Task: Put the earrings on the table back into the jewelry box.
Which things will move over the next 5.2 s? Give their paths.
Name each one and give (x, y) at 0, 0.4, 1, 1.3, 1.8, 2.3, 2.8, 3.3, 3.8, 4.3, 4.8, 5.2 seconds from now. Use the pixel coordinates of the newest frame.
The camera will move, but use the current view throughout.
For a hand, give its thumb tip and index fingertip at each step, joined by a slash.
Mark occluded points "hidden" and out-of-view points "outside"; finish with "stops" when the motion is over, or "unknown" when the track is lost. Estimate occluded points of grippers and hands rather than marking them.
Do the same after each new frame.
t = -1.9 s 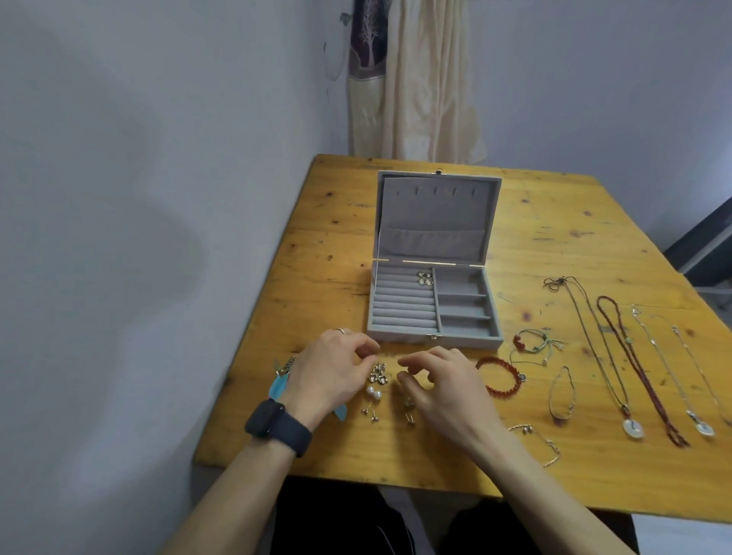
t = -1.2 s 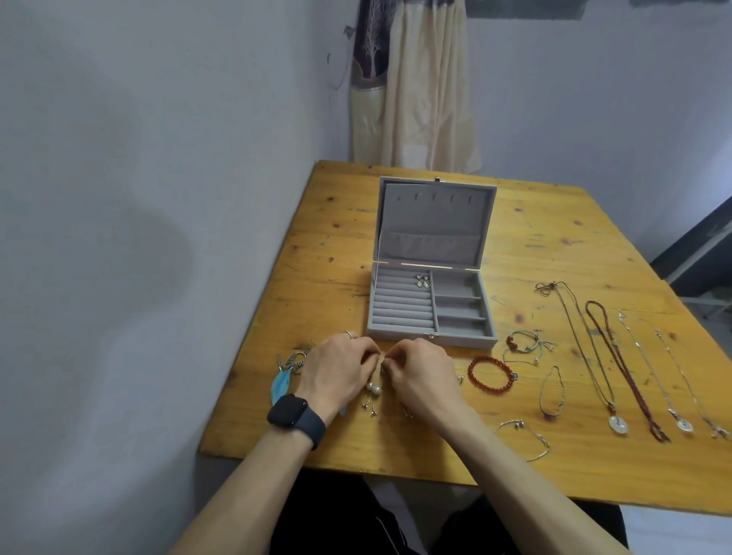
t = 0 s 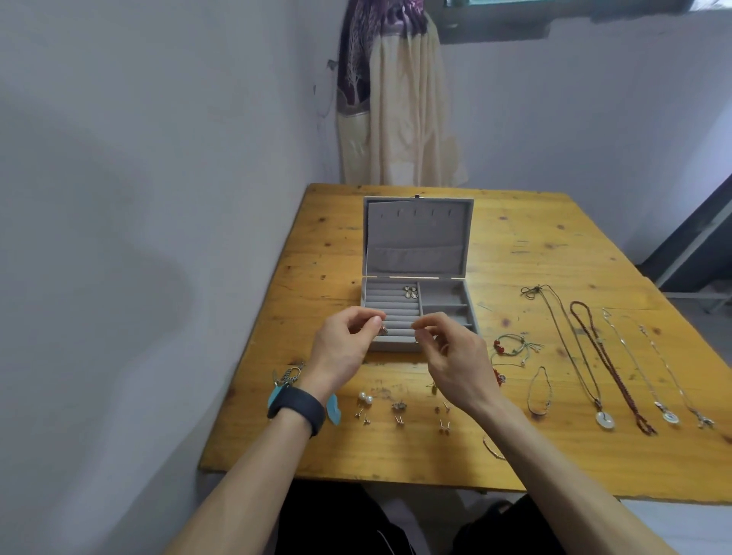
silver dangling earring: (382, 328) (396, 323) (398, 308) (396, 297) (392, 301) (385, 293) stops
silver dangling earring: (416, 336) (421, 340) (420, 311) (412, 298) (402, 301) (394, 293) stops
left hand: (377, 317)/(385, 313) (393, 316)/(397, 309) (395, 299)/(396, 293) (394, 290)/(395, 288) (392, 284)/(390, 283) (384, 281)/(383, 278) (386, 282)/(386, 279) (387, 281)/(383, 279) (388, 288)/(385, 282) (381, 291)/(381, 284) (409, 345)/(412, 336) (443, 370)/(431, 361)
right hand: (418, 330)/(413, 327) (426, 332)/(418, 323) (427, 308)/(422, 302) (418, 295)/(412, 289) (402, 288)/(399, 287) (396, 280)/(391, 279) (395, 279)/(392, 278) (394, 278)/(392, 277) (399, 284)/(399, 284) (406, 291)/(408, 287) (456, 382)/(455, 372) (450, 380)/(449, 366)

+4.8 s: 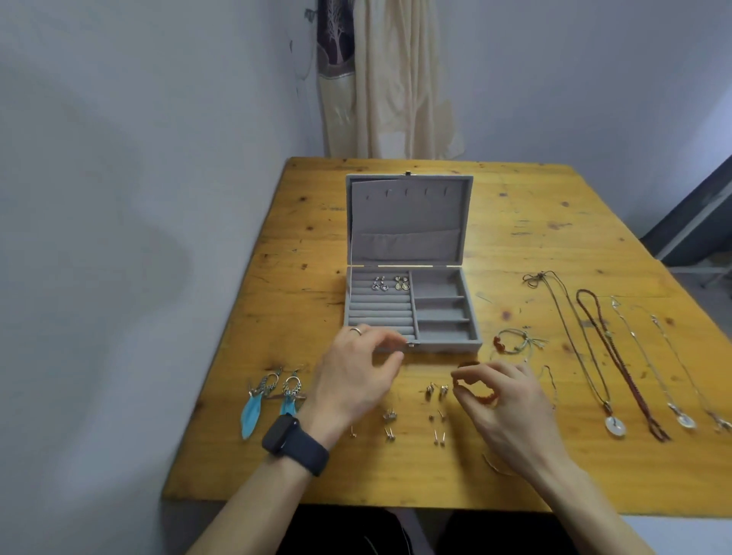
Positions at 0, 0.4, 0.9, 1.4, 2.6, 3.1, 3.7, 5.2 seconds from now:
round gold-rimmed stud earring: (429, 391) (431, 389) (434, 386) hidden (396, 299) stops
round gold-rimmed stud earring: (443, 391) (443, 391) (441, 387) (454, 378) (412, 297) (405, 293) (405, 297) (405, 302)
left hand: (400, 349)/(403, 338) (438, 375)/(425, 364) (434, 375)/(428, 373) (446, 379)/(438, 368) (397, 299)/(396, 293) (396, 291)/(397, 286) (400, 290)/(397, 285) (362, 391)/(369, 379)
right hand: (452, 389)/(451, 377) (446, 387)/(445, 369) (448, 381)/(445, 371) (457, 381)/(455, 377) (413, 298)/(411, 292) (410, 290)/(404, 285) (408, 289)/(400, 289) (407, 413)/(401, 401)

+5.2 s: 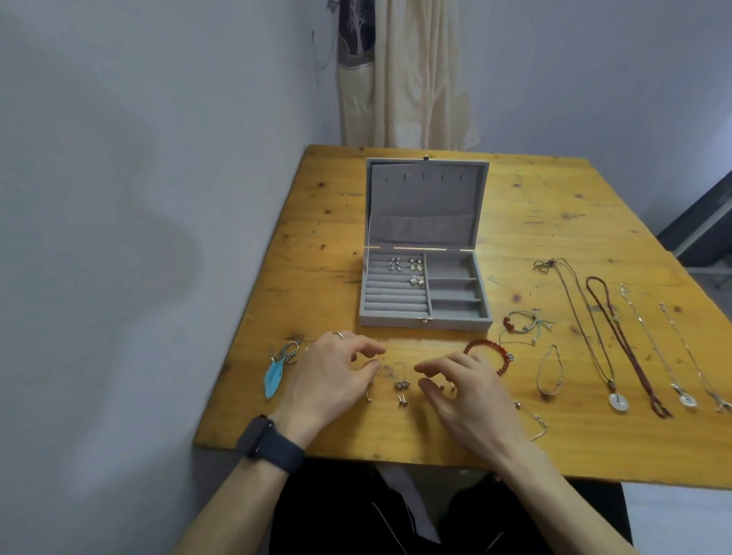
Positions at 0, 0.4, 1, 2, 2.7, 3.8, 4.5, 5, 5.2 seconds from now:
pale blue gem stud earring: (398, 386) (400, 364) (404, 330) (395, 278) stops
pale blue gem stud earring: (405, 385) (410, 364) (418, 332) (400, 279) stops
white pearl earring: (364, 372) (364, 372) (364, 372) (364, 372) (364, 372) (364, 372) (360, 325) (357, 292) (363, 275)
white pearl earring: (370, 376) (370, 376) (370, 376) (370, 376) (370, 376) (370, 376) (388, 333) (400, 302) (402, 277)
left hand: (379, 357)/(385, 347) (407, 370)/(404, 362) (403, 332)/(399, 330) (390, 274)/(392, 273) (394, 273)/(394, 275) (359, 310)/(363, 303) (369, 364)/(371, 357) (359, 290)/(361, 284) (366, 273)/(365, 267)
right hand: (420, 380)/(415, 369) (406, 377)/(405, 369) (422, 338)/(417, 332) (402, 272)/(400, 273) (397, 267)/(398, 266) (406, 329)/(408, 323) (364, 371)/(368, 366) (402, 304)/(397, 297) (402, 279)/(400, 273)

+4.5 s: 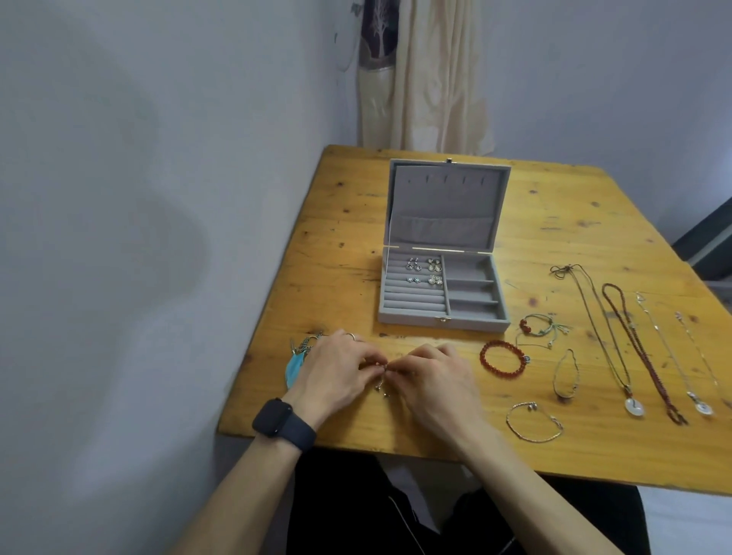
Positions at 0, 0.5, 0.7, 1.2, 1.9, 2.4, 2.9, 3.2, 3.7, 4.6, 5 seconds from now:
white pearl earring: (380, 325) (378, 291) (383, 275) (391, 277) hidden hidden (389, 276) stops
white pearl earring: (408, 331) (421, 301) (422, 278) (410, 270) (394, 275) stops
small metal ball stud earring: (377, 387) (377, 387) (377, 387) (377, 387) (377, 387) (377, 387) (377, 387) (377, 387) (396, 353) (428, 298) (432, 299)
small metal ball stud earring: (386, 394) (386, 394) (386, 394) (386, 394) (386, 394) (386, 394) (386, 394) (386, 394) (409, 358) (446, 299) (438, 299)
left hand: (388, 361)/(389, 354) (381, 289)/(383, 283) (387, 272)/(386, 266) (393, 267)/(394, 264) (389, 267)/(389, 263) (389, 269)/(389, 266) (380, 290)/(386, 282) (376, 369)/(377, 364) (379, 384)/(374, 380) (425, 290)/(426, 293) (434, 292)/(427, 295)
right hand: (384, 368)/(387, 363) (423, 303)/(418, 296) (423, 279)/(421, 274) (411, 269)/(409, 263) (406, 268)/(400, 268) (398, 270)/(396, 259) (411, 303)/(411, 290) (407, 388)/(410, 381) (387, 392)/(389, 392) (448, 296)/(446, 297) (436, 293)/(436, 296)

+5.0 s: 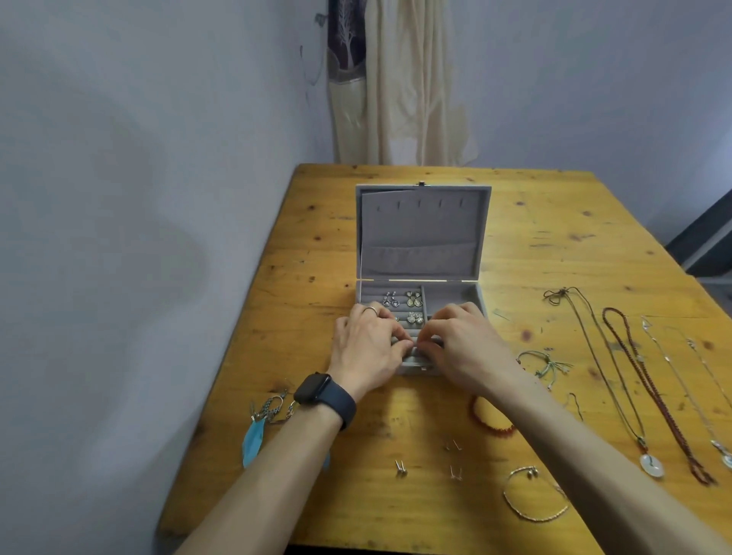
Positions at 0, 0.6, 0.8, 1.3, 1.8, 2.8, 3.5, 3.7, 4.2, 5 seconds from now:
small crystal stud earring: (398, 470) (398, 470) (398, 470) (398, 470) (398, 470) (397, 458) (374, 345) (371, 349) (372, 346) (386, 344)
small crystal stud earring: (404, 470) (404, 470) (404, 470) (404, 470) (404, 470) (408, 457) (401, 341) (396, 342) stops
left hand: (413, 335)/(407, 336) (416, 334)/(411, 332) (418, 335)/(410, 332) (407, 361)/(410, 351) (389, 427)/(396, 417) (392, 458)/(396, 459) (370, 346)/(374, 344) (368, 348)/(369, 344) (367, 344)/(369, 341) (384, 341)/(386, 346)
right hand: (415, 336)/(417, 338) (418, 334)/(419, 335) (420, 346)/(415, 344) (438, 362)/(422, 342) (423, 469)/(423, 452) (410, 462)/(413, 460) (401, 335)/(401, 337) (393, 338)/(397, 337) (388, 330)/(390, 330) (449, 356)/(449, 346)

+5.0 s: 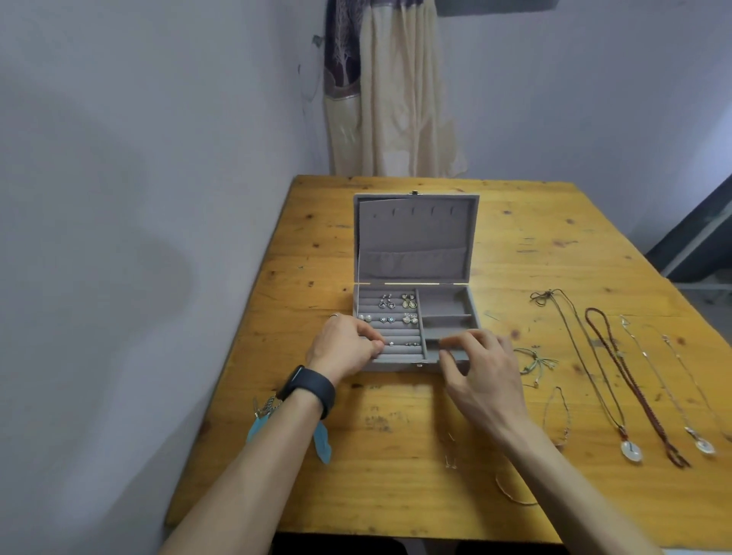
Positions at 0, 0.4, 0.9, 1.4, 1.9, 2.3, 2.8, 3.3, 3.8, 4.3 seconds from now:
tiny thin stud earring: hidden hidden hidden hidden hidden (398, 379) (345, 339) (357, 337) (366, 343) (366, 343)
tiny thin stud earring: hidden hidden hidden hidden hidden (425, 380) (369, 343) (363, 338) (371, 343) (371, 343)
left hand: (380, 340)/(382, 345) (387, 342)/(387, 343) (385, 344)/(381, 339) (450, 434)/(450, 422) (446, 435)/(443, 432) (396, 385)/(397, 377) (343, 340)/(344, 334) (354, 335)/(358, 331) (363, 341)/(368, 340) (364, 347)/(365, 334)
right hand: (442, 353)/(443, 344) (442, 365)/(443, 364) (451, 379)/(446, 354) (466, 447)/(463, 434) (454, 441)/(454, 441) (427, 382)/(425, 379) (367, 335)/(366, 335) (359, 331)/(364, 324) (436, 352)/(435, 345) (474, 439)/(475, 425)

